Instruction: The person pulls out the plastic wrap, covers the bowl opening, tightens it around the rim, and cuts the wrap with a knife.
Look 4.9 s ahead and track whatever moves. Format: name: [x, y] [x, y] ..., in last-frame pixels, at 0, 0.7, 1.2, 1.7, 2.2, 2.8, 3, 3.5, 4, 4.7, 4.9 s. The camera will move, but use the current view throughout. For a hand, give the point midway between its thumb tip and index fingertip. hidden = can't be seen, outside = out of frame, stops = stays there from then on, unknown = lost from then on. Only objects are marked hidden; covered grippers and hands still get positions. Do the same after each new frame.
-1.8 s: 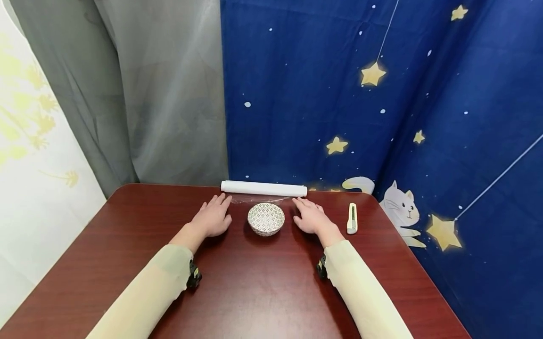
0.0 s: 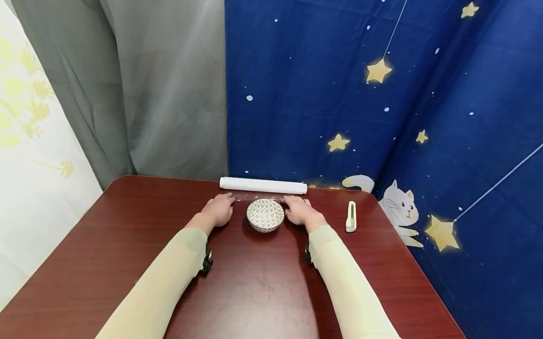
left hand: [228, 204] [227, 204] [229, 201] [230, 192] [230, 193] [229, 191] [228, 191] [229, 192] [230, 195] [226, 178] [226, 175]

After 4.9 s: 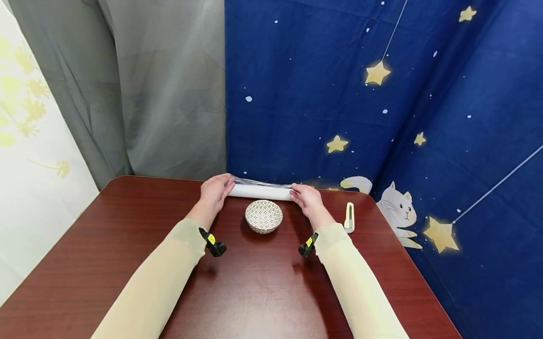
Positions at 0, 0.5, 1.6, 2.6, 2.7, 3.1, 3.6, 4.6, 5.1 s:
white roll of plastic wrap: [263, 192] [263, 193] [264, 198] [263, 200] stops
left hand: [224, 176] [224, 168] [222, 157] [226, 160] [226, 160] [225, 169] [218, 190] [225, 233] [233, 238]
right hand: [288, 186] [290, 179] [298, 168] [305, 168] [305, 169] [309, 186] [305, 216] [297, 251] [288, 249]

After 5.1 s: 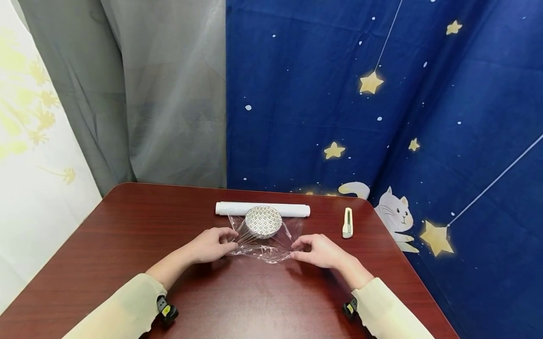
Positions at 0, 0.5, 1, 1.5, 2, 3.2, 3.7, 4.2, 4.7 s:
left hand: [233, 242] [230, 242] [230, 238] [238, 228] [238, 221] [242, 223] [248, 226] [241, 220] [236, 218]
right hand: [287, 253] [283, 244] [281, 239] [276, 232] [276, 221] [269, 231] [267, 229] [270, 229] [273, 226]

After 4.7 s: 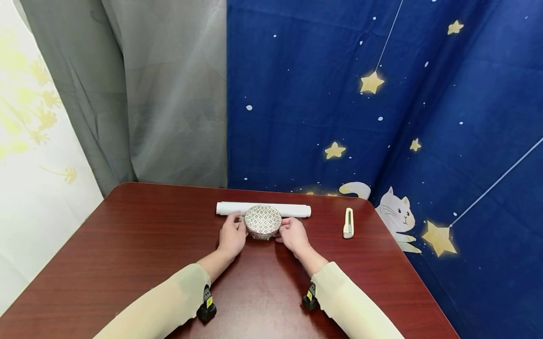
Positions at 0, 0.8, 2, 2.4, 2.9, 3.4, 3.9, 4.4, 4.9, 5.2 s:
white roll of plastic wrap: [263, 208] [267, 209] [272, 215] [273, 216] [277, 216] [285, 228] [284, 231] [285, 232] [286, 230] [289, 230]
small patterned bowl: [263, 221] [262, 220] [253, 218] stops
left hand: [237, 219] [249, 226] [245, 223] [244, 223] [245, 221] [243, 218] stops
right hand: [274, 227] [274, 231] [270, 226] [277, 218] [284, 226] [281, 235] [279, 236] [281, 231] [281, 223] [279, 221]

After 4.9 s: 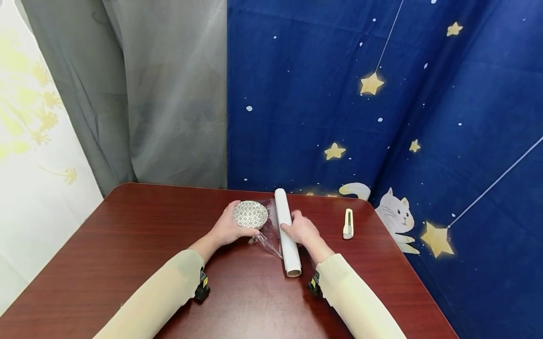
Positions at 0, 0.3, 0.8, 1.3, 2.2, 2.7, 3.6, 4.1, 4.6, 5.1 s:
white roll of plastic wrap: [286, 231] [289, 231] [297, 231] [303, 231] [312, 232] [312, 231] [315, 231] [316, 231] [315, 231] [310, 231]
right hand: [281, 223] [279, 221] [291, 218] [295, 219] [305, 219] [306, 218] [309, 217] [311, 218] [311, 218] [326, 212]

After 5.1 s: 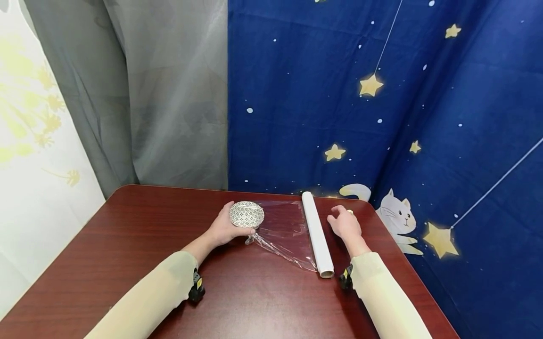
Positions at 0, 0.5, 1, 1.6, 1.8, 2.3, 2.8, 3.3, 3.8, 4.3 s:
pale yellow utility knife: [350, 224] [349, 224] [350, 207] [344, 200] [343, 199] [341, 198] [338, 205] [336, 202] [333, 208] [338, 206]
right hand: [328, 214] [345, 230] [343, 209] [336, 203] [336, 205] [334, 203] [329, 207] stops

